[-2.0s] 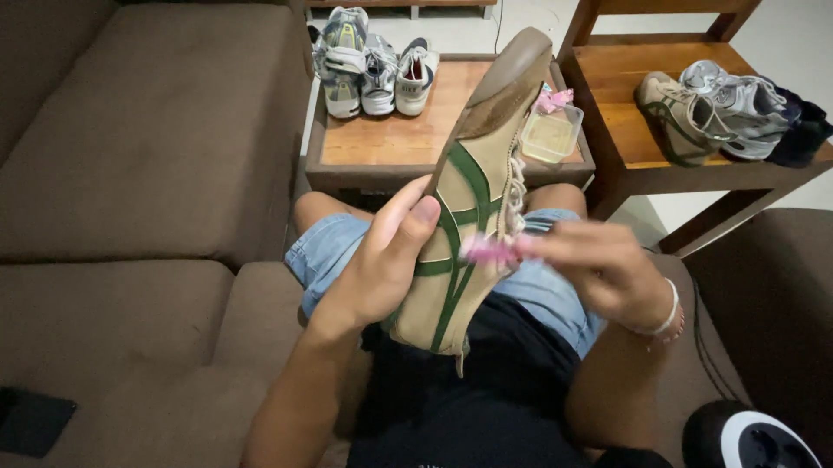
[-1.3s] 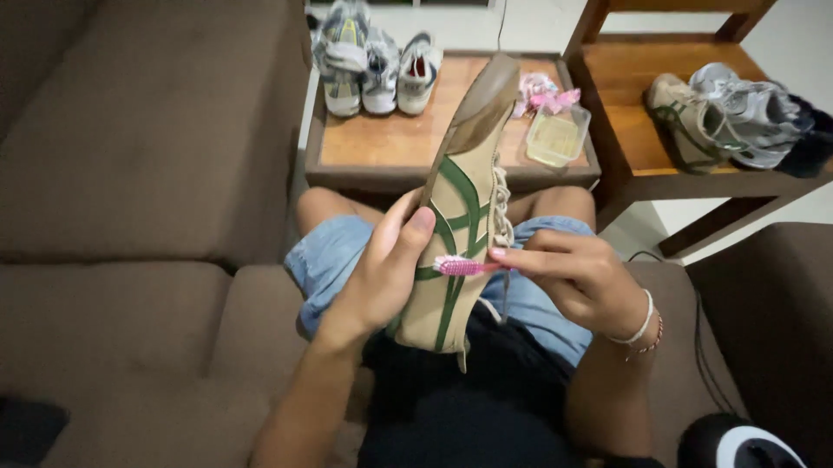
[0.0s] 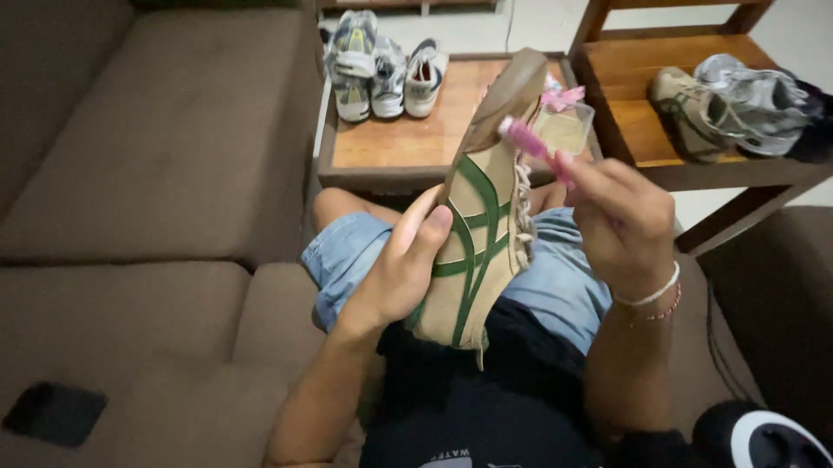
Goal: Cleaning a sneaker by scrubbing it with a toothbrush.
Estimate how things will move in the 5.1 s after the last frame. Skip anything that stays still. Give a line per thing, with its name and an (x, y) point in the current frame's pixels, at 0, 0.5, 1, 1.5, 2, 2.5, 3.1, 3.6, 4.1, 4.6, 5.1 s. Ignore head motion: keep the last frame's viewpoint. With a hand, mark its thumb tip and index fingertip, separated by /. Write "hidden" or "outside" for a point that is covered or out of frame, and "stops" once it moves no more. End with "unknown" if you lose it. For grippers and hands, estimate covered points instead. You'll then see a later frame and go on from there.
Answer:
beige sneaker with green stripes: (479, 208) (464, 219) (461, 219) (454, 221) (450, 222) (449, 221) (454, 218) (459, 218) (468, 223) (452, 214) (454, 217)
pink toothbrush: (549, 159) (521, 171) (504, 169) (484, 213) (485, 208) (486, 208) (482, 194) (491, 200) (525, 166) (481, 237) (531, 162)
left hand: (455, 206)/(472, 176) (433, 215)/(461, 182) (430, 214)/(441, 188) (429, 216)/(454, 180) (428, 221)/(450, 189) (429, 219)/(445, 186) (436, 205)/(447, 176) (436, 208)/(451, 181) (445, 218)/(461, 182) (421, 220)/(436, 185) (426, 218)/(444, 183)
right hand: (577, 186)/(556, 159) (551, 180)/(524, 174) (535, 193)/(512, 170) (511, 218)/(484, 204) (517, 210)/(486, 193) (516, 210)/(481, 192) (517, 204)/(489, 189) (522, 212)/(497, 192) (552, 192)/(532, 167) (518, 231)/(486, 224) (544, 187)/(524, 163)

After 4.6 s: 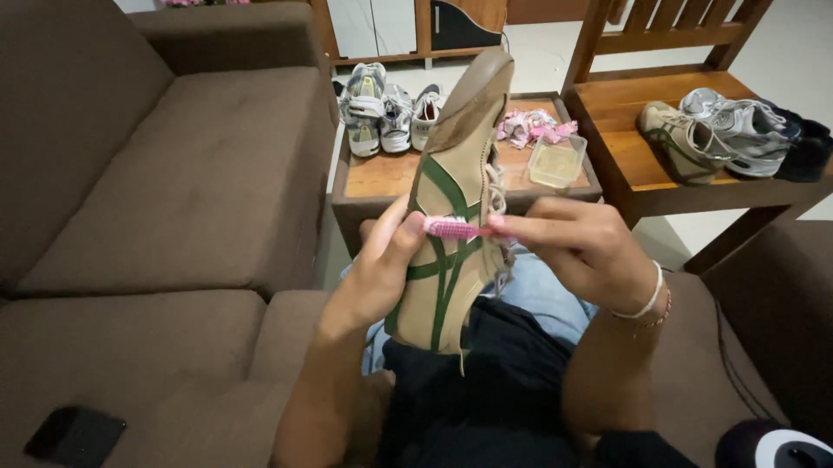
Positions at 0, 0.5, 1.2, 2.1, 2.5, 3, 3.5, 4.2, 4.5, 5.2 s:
beige sneaker with green stripes: (454, 208) (456, 211) (456, 217) (449, 213) (443, 214) (448, 214) (451, 211) (449, 216) stops
pink toothbrush: (485, 231) (537, 148) (511, 186) (502, 166) (499, 173) (498, 196) (507, 182) (489, 207) (510, 177) (526, 196)
left hand: (419, 216)/(436, 178) (424, 214)/(444, 175) (439, 214)/(445, 171) (426, 199)/(443, 165) (420, 199)/(444, 163) (425, 205)/(437, 169) (412, 205)/(432, 173) (410, 205)/(439, 178) (429, 206)/(449, 176) (418, 209)/(442, 180)
right hand: (526, 223)/(491, 217) (553, 174)/(530, 149) (529, 200)/(493, 186) (538, 191)/(507, 168) (540, 194)/(507, 177) (539, 210)/(504, 192) (548, 199)/(515, 181) (520, 212)/(480, 212) (539, 194)/(517, 178) (547, 206)/(515, 195)

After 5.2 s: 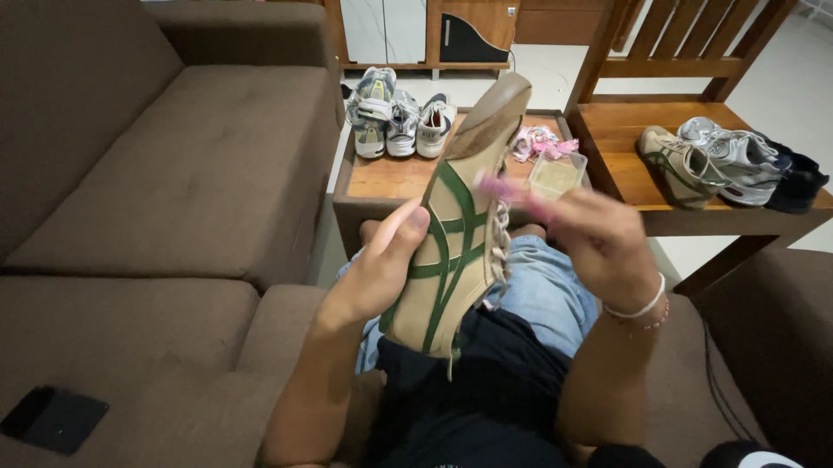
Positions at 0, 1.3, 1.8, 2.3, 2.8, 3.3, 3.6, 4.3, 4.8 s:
beige sneaker with green stripes: (459, 221) (455, 222) (455, 218) (433, 195) (426, 192) (428, 193) (430, 194) (454, 213) (458, 218)
pink toothbrush: (532, 202) (524, 216) (509, 204) (467, 296) (495, 218) (476, 274) (464, 281) (509, 204) (517, 181)
left hand: (429, 205)/(452, 181) (422, 206)/(458, 219) (427, 203)/(454, 189) (395, 184)/(445, 181) (383, 179)/(444, 173) (386, 183)/(440, 173) (394, 185)/(444, 177) (434, 204)/(448, 175) (442, 201)/(461, 172)
right hand: (552, 213)/(522, 200) (536, 230)/(522, 202) (538, 217)/(514, 209) (517, 280)/(476, 288) (536, 224)/(492, 214) (523, 262)/(480, 270) (511, 267)/(469, 276) (538, 212)/(512, 203) (537, 201)/(516, 186)

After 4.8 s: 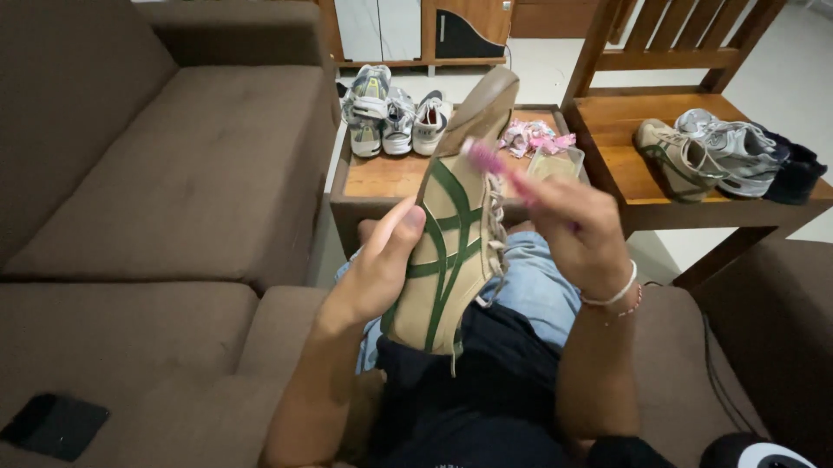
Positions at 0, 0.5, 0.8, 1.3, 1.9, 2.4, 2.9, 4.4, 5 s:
beige sneaker with green stripes: (454, 217) (454, 218) (456, 218) (459, 218) (459, 217) (456, 219) (437, 199) (405, 180) (439, 207)
pink toothbrush: (513, 178) (502, 217) (500, 232) (519, 191) (522, 202) (485, 275) (470, 262) (476, 246) (499, 222)
left hand: (437, 200)/(457, 170) (437, 210)/(452, 177) (436, 210)/(454, 176) (439, 210)/(452, 175) (428, 212)/(454, 177) (434, 213)/(452, 175) (405, 198)/(430, 170) (369, 185)/(417, 157) (406, 201)/(430, 168)
right hand: (534, 198)/(512, 183) (526, 215)/(496, 208) (523, 223)/(492, 219) (544, 210)/(520, 203) (547, 211)/(520, 196) (526, 264)/(489, 268) (514, 254)/(474, 254) (515, 243)/(473, 238) (528, 219)/(497, 215)

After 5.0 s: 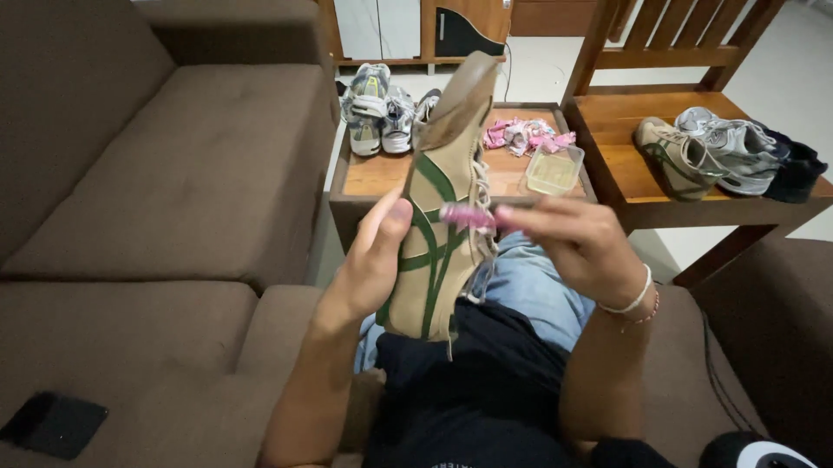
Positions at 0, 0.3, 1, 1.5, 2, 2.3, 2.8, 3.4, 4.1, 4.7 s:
beige sneaker with green stripes: (441, 205) (452, 213) (457, 218) (448, 213) (410, 181) (404, 178) (392, 172) (422, 191) (449, 212) (451, 217)
pink toothbrush: (501, 220) (509, 219) (534, 182) (503, 236) (496, 224) (489, 231) (475, 277) (473, 257) (524, 192) (508, 225)
left hand: (408, 199)/(432, 166) (432, 205)/(452, 172) (436, 210)/(456, 183) (418, 202)/(440, 173) (370, 182)/(415, 151) (368, 183)/(412, 148) (354, 183)/(390, 144) (389, 198)/(417, 171) (426, 203)/(443, 177) (428, 205)/(440, 177)
right hand: (530, 217)/(499, 213) (538, 217)/(507, 208) (550, 202)/(532, 187) (530, 238)/(499, 230) (520, 227)/(495, 213) (512, 232)/(488, 218) (491, 267)/(467, 266) (491, 248)/(471, 248) (532, 196)/(517, 191) (519, 221)/(506, 223)

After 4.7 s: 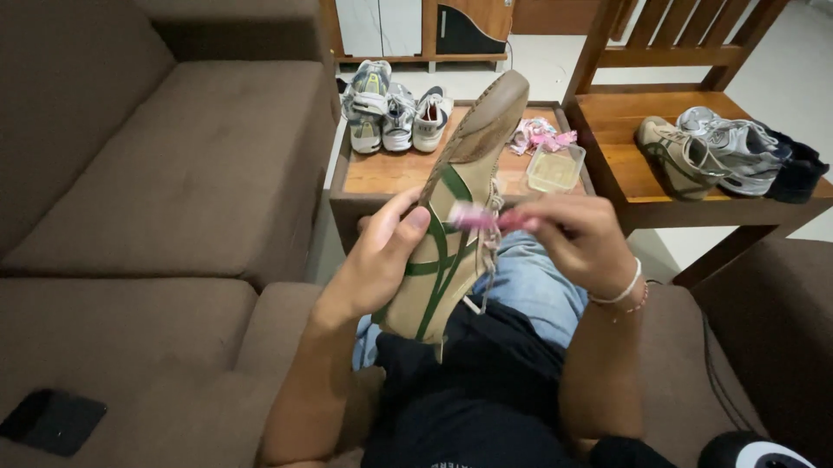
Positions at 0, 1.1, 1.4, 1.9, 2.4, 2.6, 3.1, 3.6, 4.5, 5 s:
beige sneaker with green stripes: (453, 213) (451, 213) (453, 213) (454, 213) (456, 216) (456, 213) (448, 206) (424, 182) (413, 175) (428, 186)
pink toothbrush: (510, 222) (529, 186) (540, 165) (505, 234) (539, 180) (541, 172) (500, 244) (499, 225) (475, 239) (474, 250)
left hand: (430, 200)/(442, 173) (424, 199)/(445, 179) (428, 199)/(441, 176) (430, 204)/(447, 177) (433, 207)/(450, 184) (429, 205)/(440, 184) (419, 203)/(441, 178) (385, 194)/(415, 164) (378, 189)/(409, 159) (400, 194)/(421, 161)
right hand: (521, 218)/(507, 220) (537, 195)/(525, 192) (550, 180)/(539, 177) (513, 230)/(498, 231) (544, 194)/(533, 196) (554, 181)/(544, 178) (507, 240)/(495, 241) (518, 227)/(500, 229) (496, 233)/(477, 231) (494, 243)/(477, 244)

